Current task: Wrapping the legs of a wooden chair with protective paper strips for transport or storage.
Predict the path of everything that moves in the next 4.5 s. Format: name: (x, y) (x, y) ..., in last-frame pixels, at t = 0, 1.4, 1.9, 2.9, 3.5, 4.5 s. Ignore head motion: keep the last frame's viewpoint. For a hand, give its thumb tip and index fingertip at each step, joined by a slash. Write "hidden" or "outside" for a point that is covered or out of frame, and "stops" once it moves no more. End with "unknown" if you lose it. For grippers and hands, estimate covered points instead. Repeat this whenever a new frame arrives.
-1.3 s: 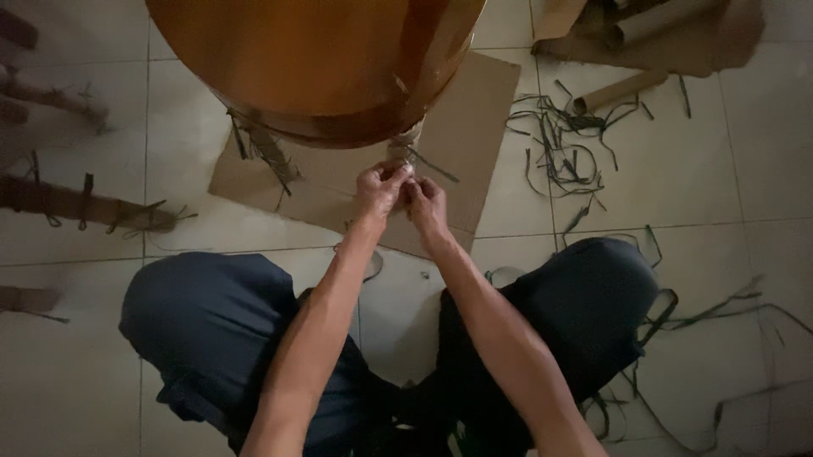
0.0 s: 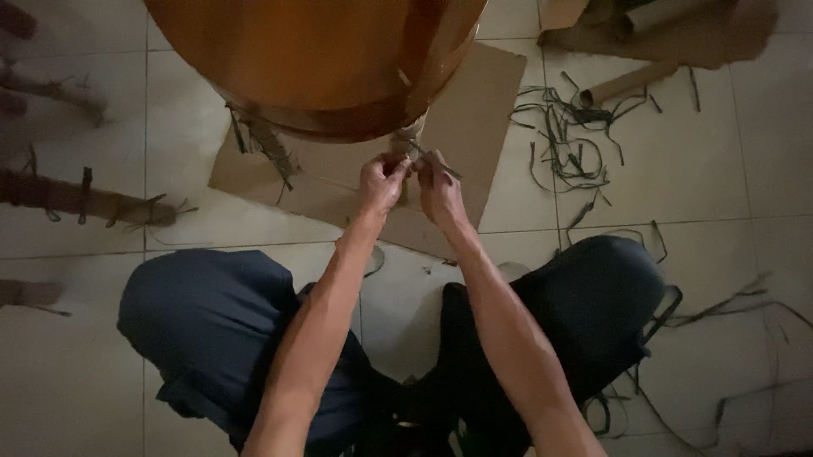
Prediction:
left hand: (408, 163)/(404, 161) (415, 161)/(402, 170) (407, 170)/(405, 168) (409, 172)/(394, 172) (394, 172)/(387, 178) (406, 163)/(392, 167)
right hand: (416, 168)/(415, 169) (419, 161)/(414, 159) (415, 165)/(411, 158) (420, 163)/(414, 167) (418, 171)/(420, 179) (431, 169)/(434, 179)

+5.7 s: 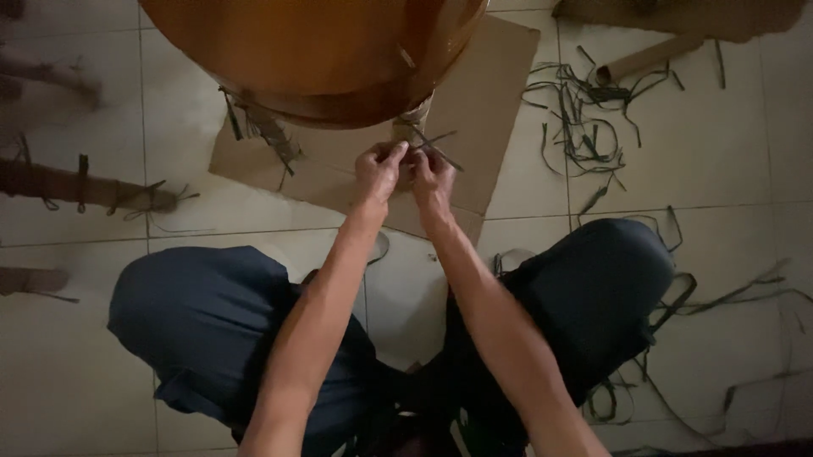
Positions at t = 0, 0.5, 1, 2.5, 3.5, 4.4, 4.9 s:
thin dark green tying strip: (542, 151) (542, 151) (542, 151) (542, 151) (541, 151) (408, 128) (388, 132)
left hand: (408, 145)/(402, 149) (403, 139)/(395, 149) (407, 147)/(401, 142) (370, 205)/(362, 204) (365, 201)/(367, 198) (387, 148)/(390, 146) (384, 144)/(379, 146)
right hand: (421, 151)/(411, 154) (417, 147)/(412, 148) (416, 146)/(413, 149) (506, 207)/(511, 202) (528, 167)/(532, 161) (438, 130)/(434, 141) (419, 168)/(416, 158)

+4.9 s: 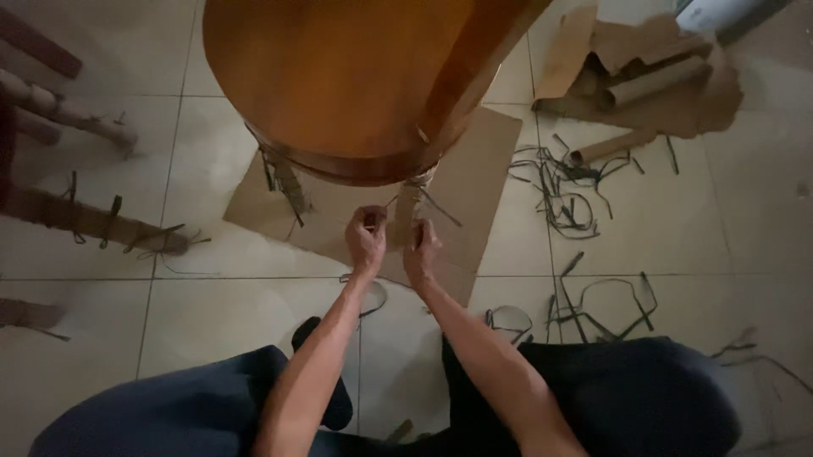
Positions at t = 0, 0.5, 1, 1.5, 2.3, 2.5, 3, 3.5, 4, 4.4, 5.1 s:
thin dark green tying strip: (393, 203) (393, 225) (400, 220) (401, 226) (405, 234) (408, 227) (407, 218) stops
left hand: (385, 212)/(381, 213) (386, 226)/(383, 228) (392, 241)/(390, 241) (398, 240)/(394, 236) (409, 239)/(409, 237) (405, 234)/(406, 232) (403, 223)/(401, 214) (399, 217)/(404, 214) (398, 216)/(397, 217) (401, 221)/(400, 215) (390, 224)/(389, 218)
right hand: (415, 235)/(414, 226) (410, 230)/(406, 234) (409, 223)/(408, 218) (416, 221)/(412, 218) (406, 226)/(403, 221) (412, 224)/(403, 221) (412, 222)/(408, 219) (416, 219)/(412, 217) stops

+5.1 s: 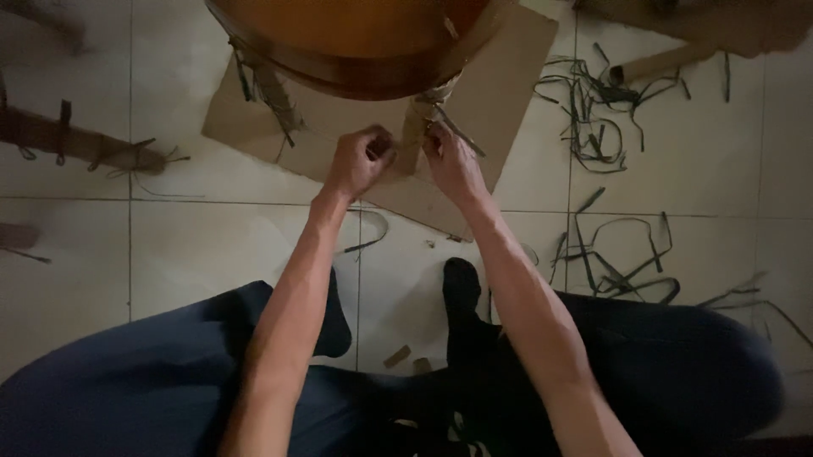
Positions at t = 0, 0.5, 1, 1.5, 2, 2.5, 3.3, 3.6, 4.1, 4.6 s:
thin dark green tying strip: (412, 140) (424, 132) (425, 141) (418, 145) (426, 129) (429, 133) (425, 144) (427, 146) (427, 141) (423, 135)
left hand: (395, 151)/(394, 143) (425, 134)/(409, 128) (427, 137)/(419, 156) (386, 128)/(391, 121) (366, 117)/(368, 119) (407, 125)/(412, 127) (419, 134)/(412, 138) (430, 143)/(422, 139) (425, 138)/(420, 138) (417, 136)/(409, 136)
right hand: (428, 140)/(426, 135) (427, 143)/(427, 138) (424, 143)/(424, 146) (442, 145)/(435, 152) (452, 129)/(445, 137) (452, 144)/(446, 154) (433, 151)/(438, 156) (428, 155)/(430, 158) (433, 142)/(425, 144) (434, 140)/(434, 137)

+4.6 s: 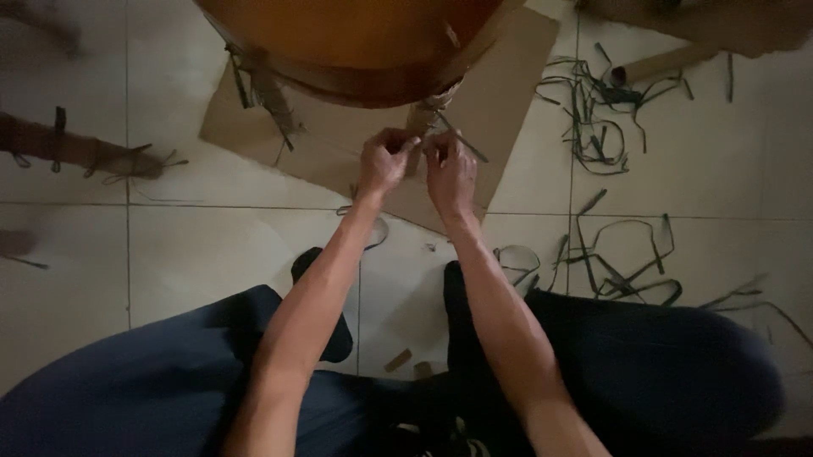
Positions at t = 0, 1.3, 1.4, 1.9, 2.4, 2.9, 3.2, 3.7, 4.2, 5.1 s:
thin dark green tying strip: (423, 140) (414, 145) (412, 147) (419, 144) (415, 149) (415, 143) (412, 145) (406, 143) (425, 140) (411, 140)
left hand: (417, 140)/(409, 139) (412, 142)/(411, 146) (412, 142)/(419, 145) (417, 144)/(411, 141) (412, 138)/(409, 143) (408, 142)/(409, 144) (397, 137)/(401, 140) (393, 142)/(398, 147) (418, 138)/(412, 146) (379, 141)/(374, 134)
right hand: (433, 145)/(433, 142) (419, 153)/(416, 140) (413, 145)/(421, 141) (430, 136)/(422, 142) (421, 156)/(419, 153) (421, 144)/(417, 145) (427, 149)/(421, 157) (439, 146)/(433, 145) (440, 145)/(453, 158) (438, 145)/(453, 162)

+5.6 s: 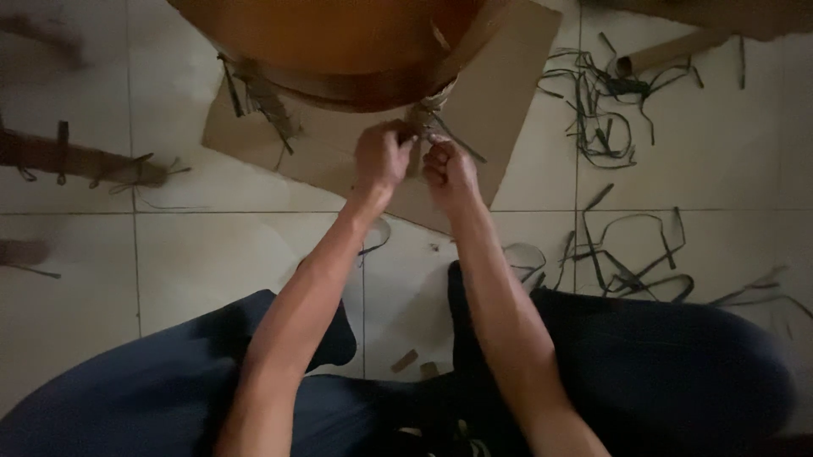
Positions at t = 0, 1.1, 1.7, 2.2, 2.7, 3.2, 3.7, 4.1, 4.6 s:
right hand: (437, 140)/(447, 155) (407, 153)/(407, 162) (413, 149)/(412, 147) (428, 136)/(433, 128) (420, 128)/(419, 126) (414, 134)/(419, 122) (412, 134)/(412, 124) (421, 133)/(422, 130) (429, 126)/(419, 131)

